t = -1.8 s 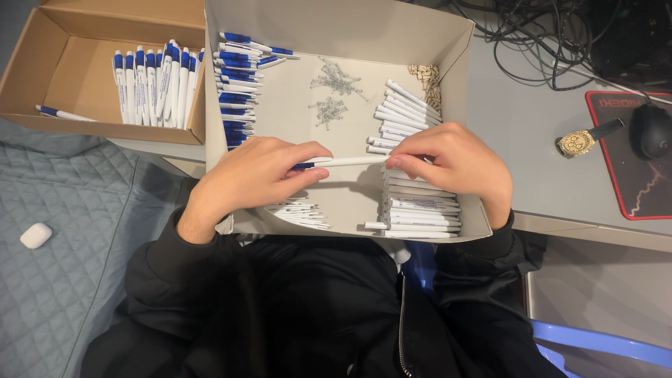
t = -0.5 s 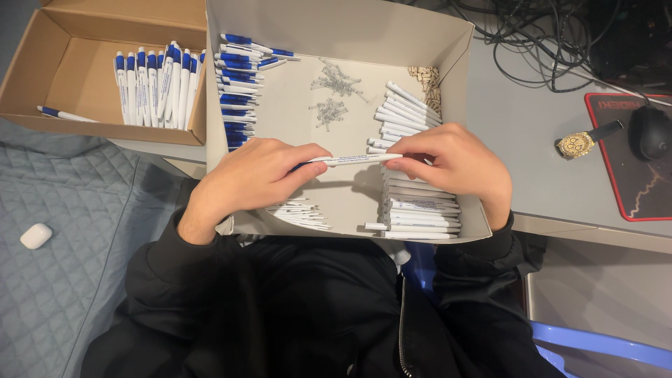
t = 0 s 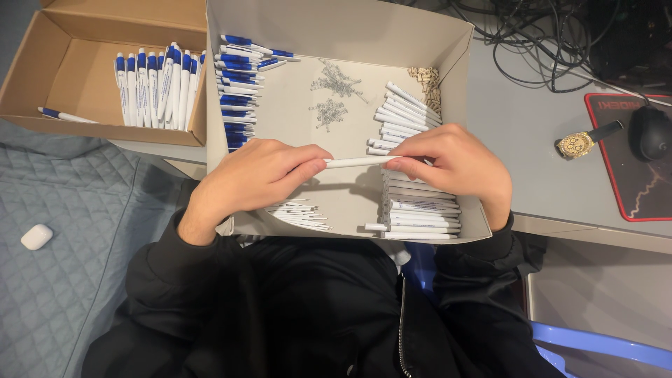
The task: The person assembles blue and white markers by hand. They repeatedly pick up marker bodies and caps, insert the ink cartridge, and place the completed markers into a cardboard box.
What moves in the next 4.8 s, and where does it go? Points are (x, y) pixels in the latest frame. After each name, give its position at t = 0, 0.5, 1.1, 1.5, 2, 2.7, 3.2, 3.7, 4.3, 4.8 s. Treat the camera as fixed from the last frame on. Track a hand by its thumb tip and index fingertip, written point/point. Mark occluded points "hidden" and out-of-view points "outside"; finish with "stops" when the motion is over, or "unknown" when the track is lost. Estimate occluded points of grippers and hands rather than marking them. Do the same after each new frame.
left hand: (321, 163)/(325, 172) (323, 179)/(326, 174) (324, 170)/(324, 176) (323, 165)/(319, 176) (324, 181)/(325, 175) (325, 176)/(325, 176) (324, 172)/(322, 178) (322, 164)/(316, 182) (326, 182)/(324, 177) (325, 175)/(323, 176)
right hand: (391, 159)/(388, 171) (390, 158)/(404, 180) (392, 161)/(387, 165) (390, 162)/(386, 169) (390, 161)/(390, 176) (390, 159)/(393, 174) (389, 165)/(387, 168) (390, 167)/(385, 166) (390, 161)/(386, 170) (392, 156)/(399, 175)

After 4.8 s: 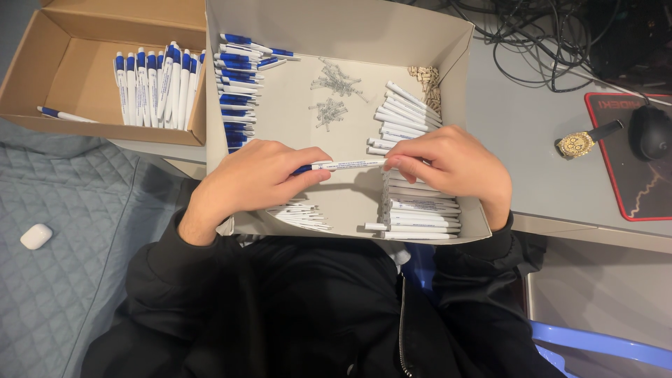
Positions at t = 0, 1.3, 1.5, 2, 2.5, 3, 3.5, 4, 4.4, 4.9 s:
left hand: (325, 176)/(323, 176) (325, 169)/(319, 179) (327, 177)/(321, 179) (327, 181)/(322, 178) (327, 176)/(324, 177) (326, 171)/(328, 174) (323, 167)/(333, 171) (316, 168)/(336, 163) (313, 170)/(327, 168) (315, 165)/(337, 151)
right hand: (392, 156)/(399, 175) (390, 162)/(390, 177) (389, 162)/(405, 183) (390, 157)/(415, 185) (387, 166)/(399, 175) (388, 168)/(390, 171) (389, 167)/(384, 170) (389, 165)/(379, 172) (389, 165)/(381, 173) (391, 160)/(386, 172)

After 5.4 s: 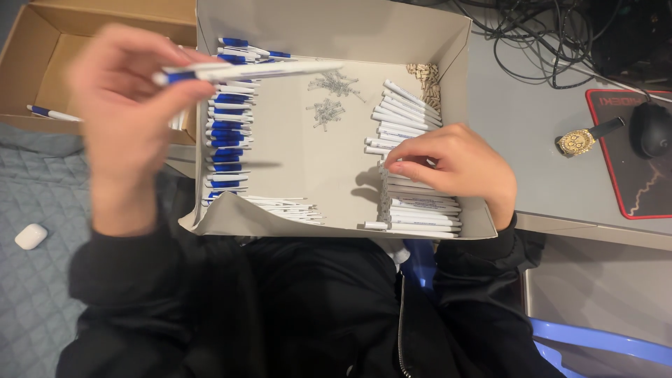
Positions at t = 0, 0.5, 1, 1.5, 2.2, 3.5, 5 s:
blue and white marker pen: (248, 71) (123, 41) (114, 52) (116, 62) hidden (82, 115) (82, 115)
left hand: (220, 82)/(180, 60) outside (91, 6)/outside (122, 38)/(117, 15) (165, 32)/(159, 20) (264, 205)/(266, 204) (398, 173)/(395, 178)
right hand: (394, 167)/(389, 168) (391, 168)/(388, 170) (391, 168)/(387, 171) (392, 168)/(387, 170) (430, 148)/(423, 162) (421, 158)/(447, 166) (435, 166)/(430, 163)

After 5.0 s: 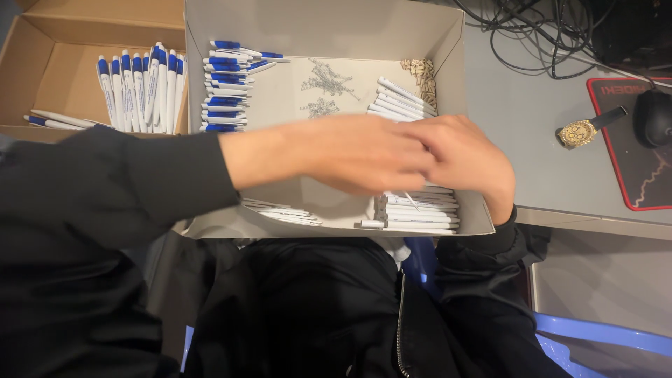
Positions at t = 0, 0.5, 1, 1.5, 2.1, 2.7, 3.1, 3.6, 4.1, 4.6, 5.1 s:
thin white ink cartridge: (410, 196) (332, 45) (329, 60) (325, 55) (326, 47) (325, 53) (345, 68) (364, 163) (387, 146) hidden hidden
left hand: (393, 169)/(390, 174) (317, 51)/(319, 49) (311, 58)/(302, 60) (311, 52)/(303, 52) (311, 44)/(298, 47) (316, 52)/(312, 51) (337, 65)/(340, 58) (358, 123)/(366, 129) (364, 135)/(373, 129) (321, 129)/(343, 127) (322, 129)/(346, 128)
right hand: (431, 161)/(426, 158) (427, 153)/(388, 154) (427, 153)/(387, 154) (425, 155)/(387, 156) (427, 154)/(387, 156) (425, 154)/(387, 155) (423, 151)/(387, 150) (391, 150)/(392, 151) (395, 150)/(396, 163) (393, 149)/(387, 161) (392, 150)/(387, 163)

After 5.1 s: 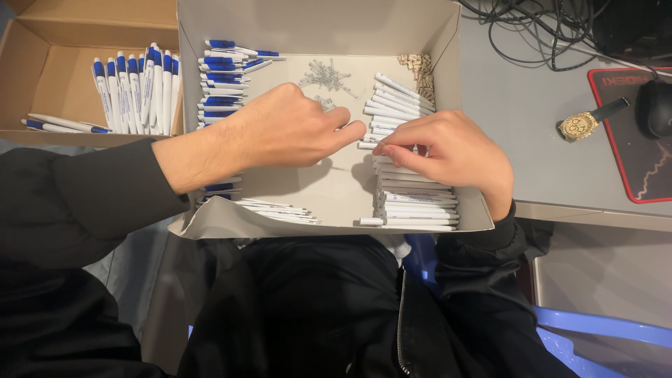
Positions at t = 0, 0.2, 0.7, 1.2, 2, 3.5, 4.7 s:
left hand: (317, 127)/(341, 126) (322, 129)/(345, 129) (354, 141)/(365, 138) (329, 128)/(346, 130) (323, 127)/(332, 133) (373, 145)/(388, 144) (349, 123)/(359, 116)
right hand: (388, 147)/(383, 161) (388, 147)/(384, 161) (391, 150)/(394, 164) (399, 164)/(383, 163) (397, 169)/(396, 168) (392, 159)/(407, 141) (407, 60)/(399, 70)

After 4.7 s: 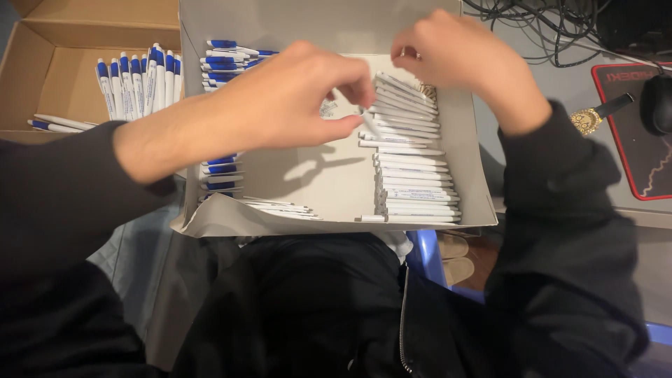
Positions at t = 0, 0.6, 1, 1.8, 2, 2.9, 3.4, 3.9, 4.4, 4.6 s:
white marker barrel: (370, 124) (408, 114) (407, 122) (418, 145) (418, 145) (357, 116) (335, 150) stops
left hand: (350, 118)/(360, 111) (406, 113)/(410, 110) (412, 121)/(405, 125) (434, 134)/(434, 136) (439, 135)/(434, 135) (368, 120)/(365, 117) (345, 146)/(342, 146) (341, 150)/(338, 149) (334, 154)/(333, 146) (294, 122)/(289, 115)
right hand: (408, 56)/(401, 66) (411, 76)/(427, 81) (409, 88)/(423, 88) (412, 78)/(429, 83) (409, 72)/(414, 79) (392, 70)/(377, 64) (362, 125)/(348, 125) (351, 137)/(347, 135) (347, 138)/(336, 134) (352, 137)/(335, 129)

